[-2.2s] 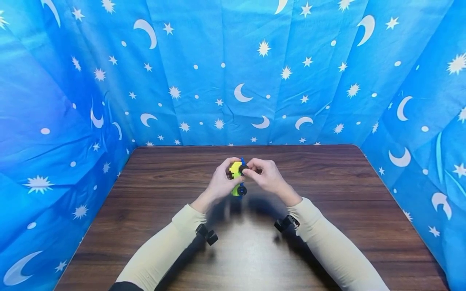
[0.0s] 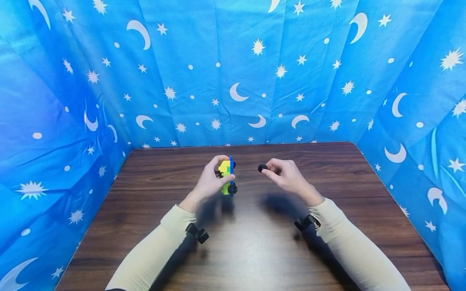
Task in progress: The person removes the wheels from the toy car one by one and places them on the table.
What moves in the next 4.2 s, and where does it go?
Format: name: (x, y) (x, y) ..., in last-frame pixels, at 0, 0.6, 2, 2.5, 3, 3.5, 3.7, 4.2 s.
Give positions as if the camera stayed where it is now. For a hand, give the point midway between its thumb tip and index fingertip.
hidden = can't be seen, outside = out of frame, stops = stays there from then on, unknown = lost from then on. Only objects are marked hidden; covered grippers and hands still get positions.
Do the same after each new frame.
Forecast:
black toy wheel: (262, 168) (269, 171) (278, 178) (281, 180) (282, 182) (283, 186) stops
right hand: (267, 172) (273, 175) (282, 182) (285, 183) (286, 185) (289, 188) stops

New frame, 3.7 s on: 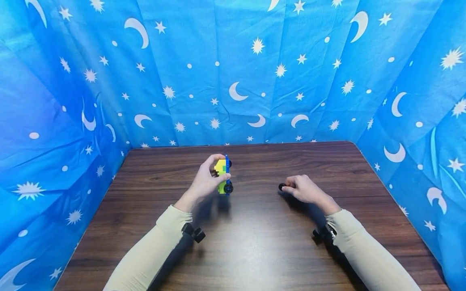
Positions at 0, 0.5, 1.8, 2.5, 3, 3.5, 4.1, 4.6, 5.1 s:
right hand: (289, 189) (290, 190) (290, 192) (292, 192) (292, 193) (291, 191) (290, 190) (285, 184) (275, 179)

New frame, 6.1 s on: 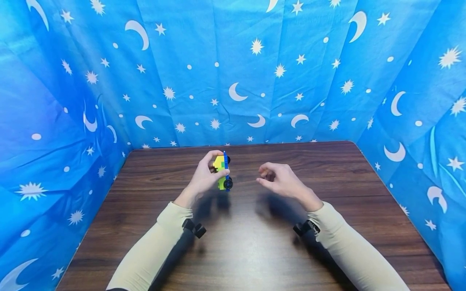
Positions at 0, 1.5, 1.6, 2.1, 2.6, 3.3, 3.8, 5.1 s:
right hand: (261, 177) (242, 180) (241, 181) (239, 181) (238, 182) (236, 184) stops

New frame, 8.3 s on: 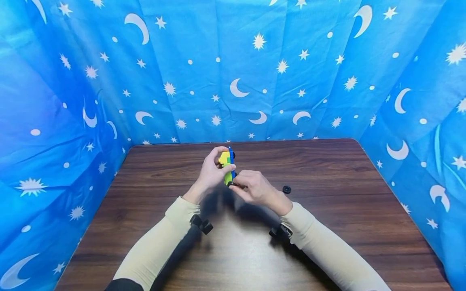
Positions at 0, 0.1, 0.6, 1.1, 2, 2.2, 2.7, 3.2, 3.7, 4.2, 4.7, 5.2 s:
black toy wheel: (232, 184) (233, 183) (232, 179) (232, 179) (237, 176) (238, 175) (247, 170) (252, 167) (257, 167) (260, 168) (262, 170) (265, 172)
right hand: (236, 186) (235, 186) (237, 182) (237, 181) (242, 178) (244, 177) (252, 172) (257, 169) (263, 169) (266, 171) (268, 173) (269, 174)

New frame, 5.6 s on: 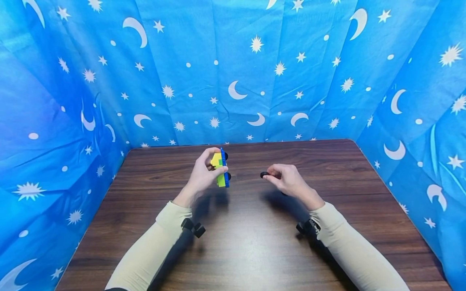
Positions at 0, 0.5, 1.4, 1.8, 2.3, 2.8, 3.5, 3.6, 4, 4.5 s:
black toy wheel: (264, 175) (265, 177) (264, 181) (264, 184) (265, 187) (266, 189) stops
right hand: (269, 177) (269, 178) (269, 182) (268, 185) (269, 187) (270, 189) (270, 192) stops

